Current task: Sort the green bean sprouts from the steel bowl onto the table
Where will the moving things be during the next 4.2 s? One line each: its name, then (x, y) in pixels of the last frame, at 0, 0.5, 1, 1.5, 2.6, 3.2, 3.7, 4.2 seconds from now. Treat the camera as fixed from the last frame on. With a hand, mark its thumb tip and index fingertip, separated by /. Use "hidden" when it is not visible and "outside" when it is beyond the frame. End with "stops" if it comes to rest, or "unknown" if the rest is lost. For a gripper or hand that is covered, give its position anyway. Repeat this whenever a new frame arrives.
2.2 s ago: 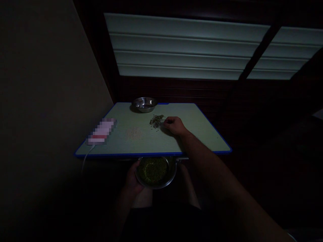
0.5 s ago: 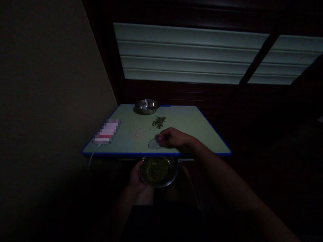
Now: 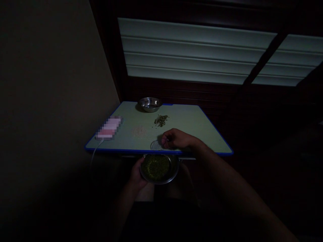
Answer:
clear plastic scraper: (158, 145) (157, 141) (160, 122) (155, 123) (153, 129) (157, 131) (160, 140) (160, 145)
right hand: (166, 148)/(163, 146) (164, 143)/(163, 142) (163, 125)/(163, 125) (158, 123)/(159, 125) (158, 128)/(159, 128) (163, 131)/(163, 130) (166, 141)/(165, 140) (167, 146)/(166, 146)

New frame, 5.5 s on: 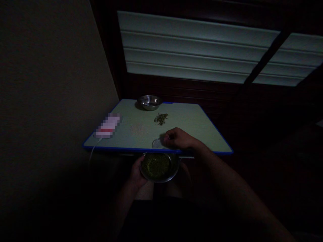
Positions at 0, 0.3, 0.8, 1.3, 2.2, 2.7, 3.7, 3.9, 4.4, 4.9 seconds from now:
clear plastic scraper: (159, 143) (166, 123) (170, 117) (167, 121) (172, 122) (170, 121) (169, 122) (169, 122) (165, 126) (166, 126)
right hand: (164, 144)/(166, 145) (168, 125)/(170, 126) (174, 119)/(173, 119) (172, 122)/(170, 122) (176, 121)/(174, 122) (176, 121)/(174, 122) (174, 121)/(173, 123) (173, 121)/(172, 123) (169, 125)/(170, 126) (170, 126)/(170, 127)

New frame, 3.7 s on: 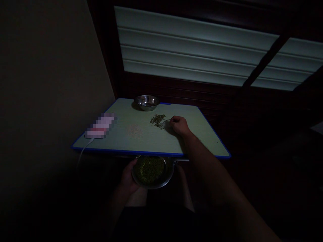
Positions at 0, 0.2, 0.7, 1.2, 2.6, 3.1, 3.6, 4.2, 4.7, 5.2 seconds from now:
clear plastic scraper: (166, 124) (166, 124) (162, 127) (162, 128) (163, 132) (161, 132) (157, 141) (154, 146) (153, 146) (162, 131)
right hand: (171, 123)/(170, 124) (170, 123)/(169, 124) (166, 126)/(166, 128) (166, 128)/(166, 128) (167, 131)/(166, 129) (165, 132)/(164, 130) (159, 142)/(161, 138) (157, 146)/(157, 144) (158, 146)/(158, 144) (165, 132)/(166, 132)

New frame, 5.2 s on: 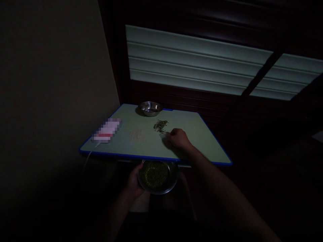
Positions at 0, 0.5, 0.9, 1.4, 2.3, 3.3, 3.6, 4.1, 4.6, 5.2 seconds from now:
clear plastic scraper: (166, 136) (148, 133) (170, 124) (170, 126) (169, 129) (169, 128) (168, 127) (169, 129) stops
right hand: (169, 138)/(169, 137) (149, 134)/(151, 133) (173, 124)/(174, 124) (175, 127)/(173, 126) (173, 129)/(172, 129) (173, 128)/(173, 128) (172, 128)/(172, 128) (173, 128)/(172, 128) (172, 128)/(173, 129) (170, 130)/(171, 131)

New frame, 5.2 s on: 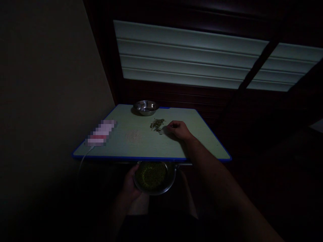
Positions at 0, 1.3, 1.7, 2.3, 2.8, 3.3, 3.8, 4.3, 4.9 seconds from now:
clear plastic scraper: (165, 129) (161, 129) (159, 133) (165, 133) (158, 141) (154, 152) (154, 142) (171, 125) (165, 128)
right hand: (167, 128)/(168, 129) (164, 128)/(164, 128) (161, 131)/(161, 131) (169, 131)/(171, 132) (157, 140)/(161, 139) (152, 150)/(156, 148) (155, 139)/(159, 139) (175, 124)/(174, 125) (168, 127)/(168, 129)

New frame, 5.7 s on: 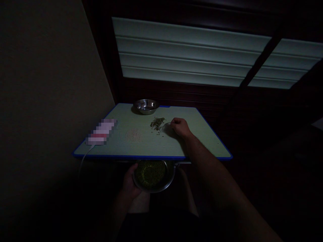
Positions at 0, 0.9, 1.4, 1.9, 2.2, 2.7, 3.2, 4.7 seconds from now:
clear plastic scraper: (167, 127) (165, 129) (168, 128) (166, 129) (164, 130) (167, 129) (165, 128) (159, 135)
right hand: (172, 126)/(172, 127) (169, 128)/(169, 130) (171, 126)/(170, 128) (169, 127)/(170, 129) (168, 128)/(169, 129) (169, 126)/(170, 128) (168, 126)/(169, 128) (163, 135)/(166, 134)

